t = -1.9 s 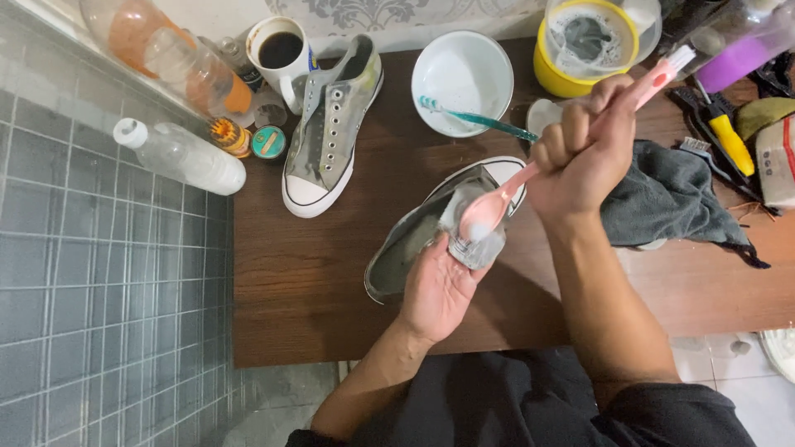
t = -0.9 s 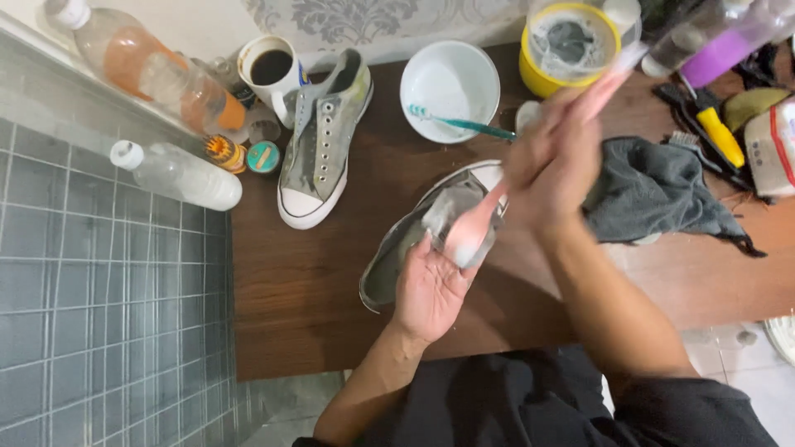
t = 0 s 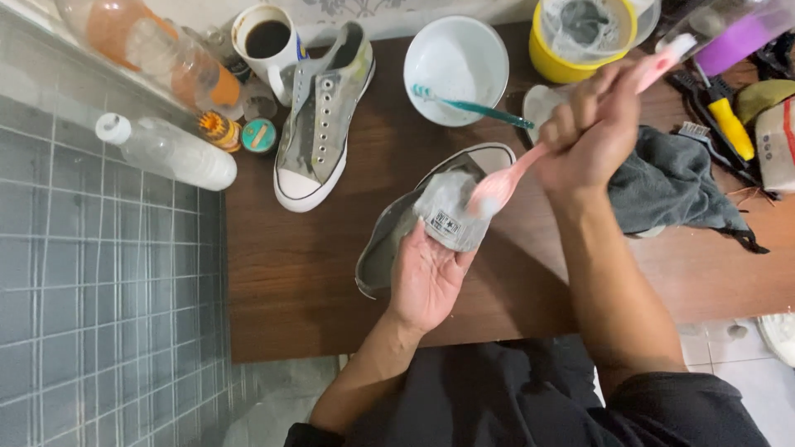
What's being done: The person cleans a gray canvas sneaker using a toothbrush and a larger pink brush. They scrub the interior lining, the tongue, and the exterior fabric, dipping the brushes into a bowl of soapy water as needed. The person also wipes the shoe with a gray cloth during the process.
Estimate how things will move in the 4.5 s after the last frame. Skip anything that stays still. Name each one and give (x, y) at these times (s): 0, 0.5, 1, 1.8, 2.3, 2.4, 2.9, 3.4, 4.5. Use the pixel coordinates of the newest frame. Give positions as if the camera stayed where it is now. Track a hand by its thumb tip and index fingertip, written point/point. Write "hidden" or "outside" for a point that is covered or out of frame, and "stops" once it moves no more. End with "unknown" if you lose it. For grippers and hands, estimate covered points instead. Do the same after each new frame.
gray canvas sneaker: (432, 216) (431, 216) (431, 211) (433, 213) (430, 212) (432, 216) (434, 219) (459, 222) (465, 232)
pink double-ended brush: (581, 122) (525, 163) (512, 191) (464, 273) (725, 128) (734, 78) (687, 26) (736, 22) (588, 131)
left hand: (422, 217)/(454, 193) (409, 224)/(434, 200) (390, 219)/(422, 199) (411, 178)/(434, 171) (399, 192)/(437, 180) (398, 193)/(439, 178) (359, 186)/(443, 166) (416, 187)/(476, 170) (424, 187)/(494, 178)
right hand: (643, 66)/(598, 87) (575, 109)/(541, 134) (476, 222)/(494, 199) (429, 278)/(426, 267) outside/(751, 86) outside/(790, 52) outside/(692, 17) outside/(751, 25) (657, 68)/(612, 107)

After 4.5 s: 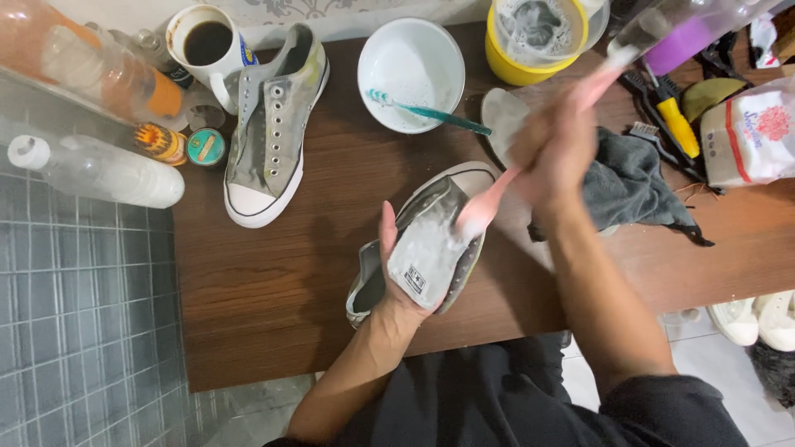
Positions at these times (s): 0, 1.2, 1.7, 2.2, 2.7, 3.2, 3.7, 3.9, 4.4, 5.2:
pink double-ended brush: (544, 143) (583, 121) (531, 151) (520, 146) (559, 123) (522, 145) (512, 156) (558, 123) (575, 112) (537, 135)
left hand: (384, 201)/(455, 188) (383, 201)/(454, 188) (380, 196)/(463, 180) (374, 196)/(456, 177) (369, 207)/(451, 185) (370, 213)/(457, 189) (374, 217)/(457, 195) (372, 217)/(456, 196) (373, 218)/(462, 197) (373, 225)/(450, 201)
right hand: (606, 81)/(566, 119) (624, 70)/(589, 113) (592, 101)/(551, 136) (588, 88)/(549, 122) (614, 80)/(571, 115) (586, 93)/(545, 131) (591, 95)/(546, 133) (616, 83)/(574, 115) (632, 75)/(582, 112) (598, 79)/(557, 120)

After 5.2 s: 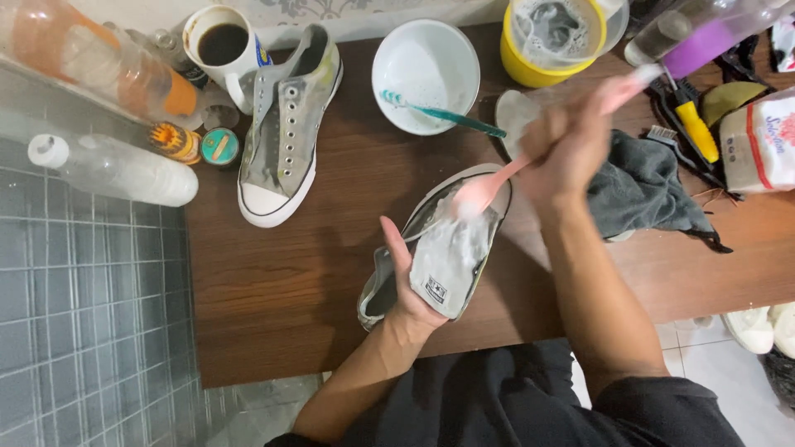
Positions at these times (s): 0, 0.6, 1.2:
pink double-ended brush: (555, 138) (525, 159) (519, 165)
left hand: (385, 224)/(464, 202) (381, 217)/(484, 193) (380, 217)/(484, 193)
right hand: (621, 82)/(577, 123) (584, 95)/(552, 141) (580, 96)/(548, 144)

